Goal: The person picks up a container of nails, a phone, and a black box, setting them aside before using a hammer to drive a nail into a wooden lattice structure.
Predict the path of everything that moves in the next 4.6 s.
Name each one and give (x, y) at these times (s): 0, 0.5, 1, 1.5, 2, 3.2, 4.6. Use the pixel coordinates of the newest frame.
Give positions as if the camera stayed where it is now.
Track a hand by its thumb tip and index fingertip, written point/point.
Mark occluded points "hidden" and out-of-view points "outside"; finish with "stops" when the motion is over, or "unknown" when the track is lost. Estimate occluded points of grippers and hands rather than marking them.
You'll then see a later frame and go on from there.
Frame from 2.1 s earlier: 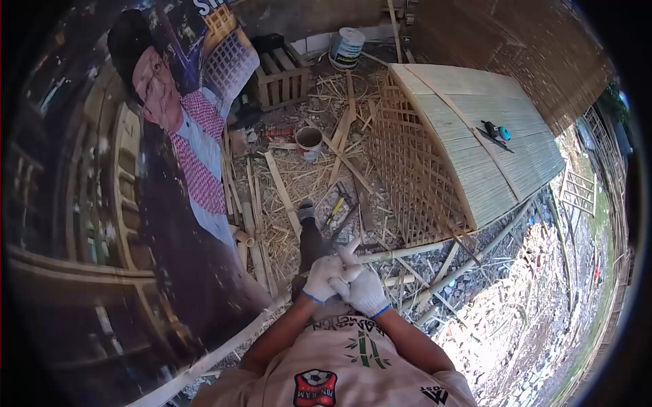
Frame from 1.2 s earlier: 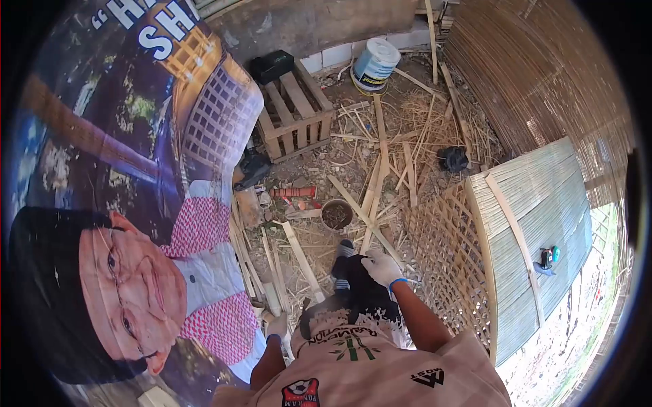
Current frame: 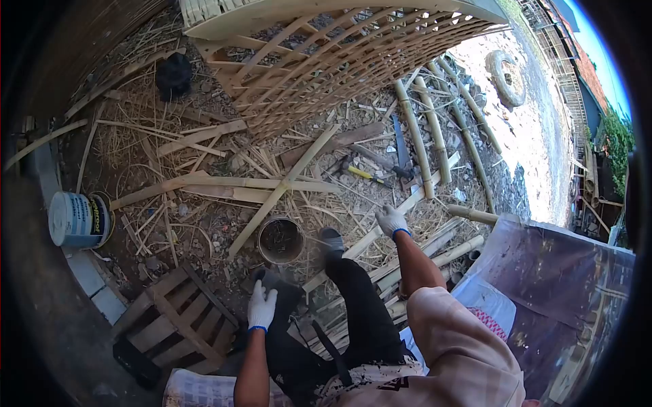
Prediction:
small red and white bucket of nails: (280, 240) (273, 242) (247, 227) (218, 210) (175, 223) (174, 229) (174, 229)
machete with dark handle: (375, 158) (375, 158) (378, 173) (381, 192) (345, 148) (220, 186) hidden
left hand: (272, 290)/(258, 281) (255, 249)/(245, 239) unknown
right hand: (378, 212)/(385, 206) (387, 177)/(394, 169) unknown

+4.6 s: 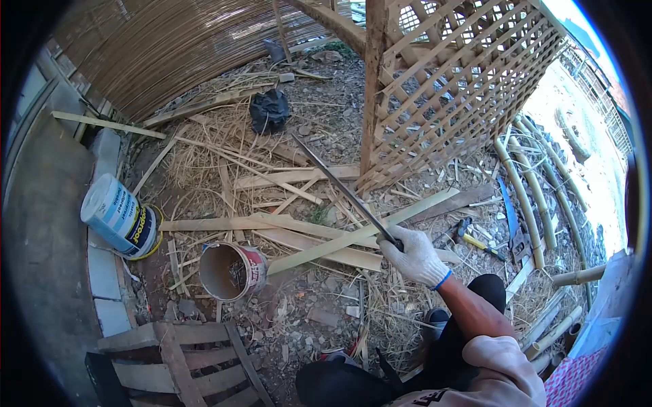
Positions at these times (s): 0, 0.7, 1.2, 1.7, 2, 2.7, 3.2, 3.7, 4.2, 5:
machete with dark handle: hidden (361, 207) (353, 211) (353, 214) (351, 213) (356, 216) (345, 222) (349, 232) (343, 220) (395, 195)

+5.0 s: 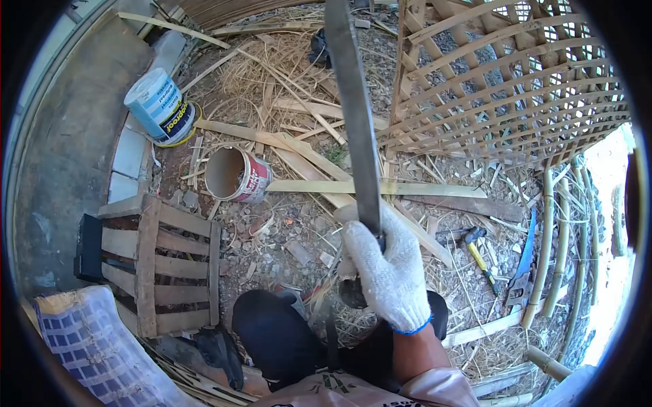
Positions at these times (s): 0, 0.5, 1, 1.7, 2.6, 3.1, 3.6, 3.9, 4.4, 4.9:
machete with dark handle: (359, 127) (401, 161) (392, 142) (382, 123) (318, 94) (290, 69) (298, 96) (334, 102) (338, 99) (342, 107)
black smartphone: hidden hidden hidden hidden hidden (84, 288) (114, 305) (114, 299) (115, 301) (98, 291)
right hand: (352, 226)/(344, 220) (392, 230)/(379, 227) unknown

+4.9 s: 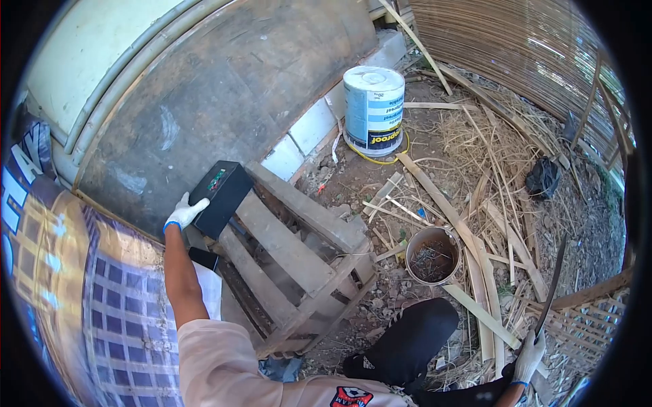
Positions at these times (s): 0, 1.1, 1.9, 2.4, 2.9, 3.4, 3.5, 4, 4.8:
black box speaker: (219, 197) (227, 202) (243, 207) (234, 209) (229, 202) stops
left hand: (207, 202)/(185, 193) (209, 211)/(208, 176) (217, 225)/(248, 180) (240, 209)/(238, 161) (246, 177)/(230, 156) (203, 183)/(204, 183) (201, 185)/(202, 185) (209, 181)/(203, 183) (198, 188)/(200, 185)

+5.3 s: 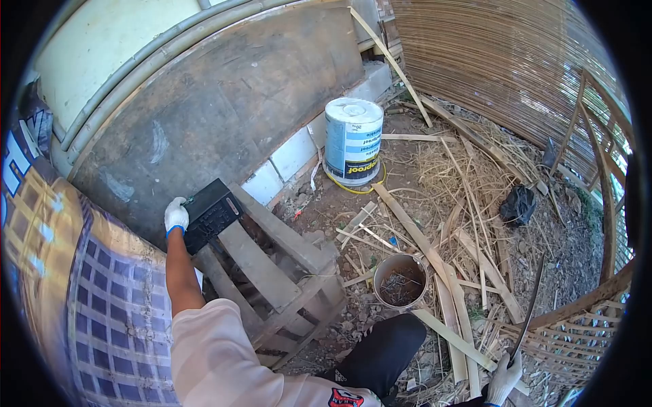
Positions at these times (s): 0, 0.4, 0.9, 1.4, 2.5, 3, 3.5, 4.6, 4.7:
machete with dark handle: (530, 310) (529, 310) (534, 305) (472, 324) (488, 292) (494, 289) (493, 288) (502, 280) (509, 269)
black box speaker: (209, 215) (210, 215) (207, 215) (201, 214) stops
left hand: (179, 206)/(183, 200) (180, 207)/(183, 201) (180, 203)/(182, 197) (178, 200)/(179, 194) stops
right hand: (510, 356)/(510, 351) (509, 354)/(510, 350) (513, 349)/(513, 347) (456, 340)/(452, 343) (484, 307)/(489, 306) (490, 304)/(495, 304) (491, 304)/(497, 304) (500, 297)/(507, 290) (503, 297)/(510, 288)

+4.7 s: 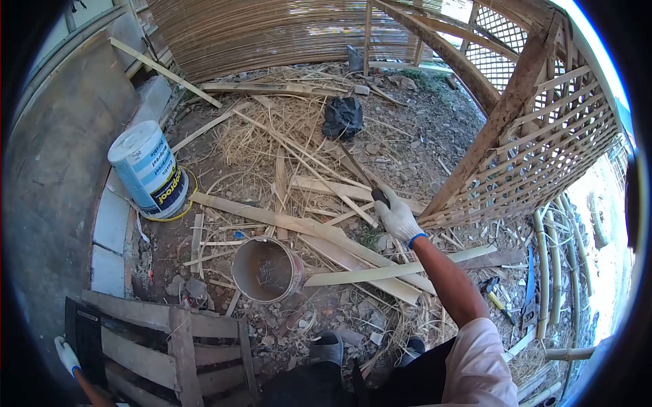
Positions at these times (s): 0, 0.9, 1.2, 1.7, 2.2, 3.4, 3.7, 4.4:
machete with dark handle: (364, 176) (353, 202) (355, 195) (349, 191) (374, 173) (369, 185) stops
right hand: (380, 206)/(382, 192) (367, 216)/(369, 208) (371, 208)/(372, 198) (372, 211)/(368, 199) (387, 170)/(389, 163) (377, 176)/(380, 172) stops

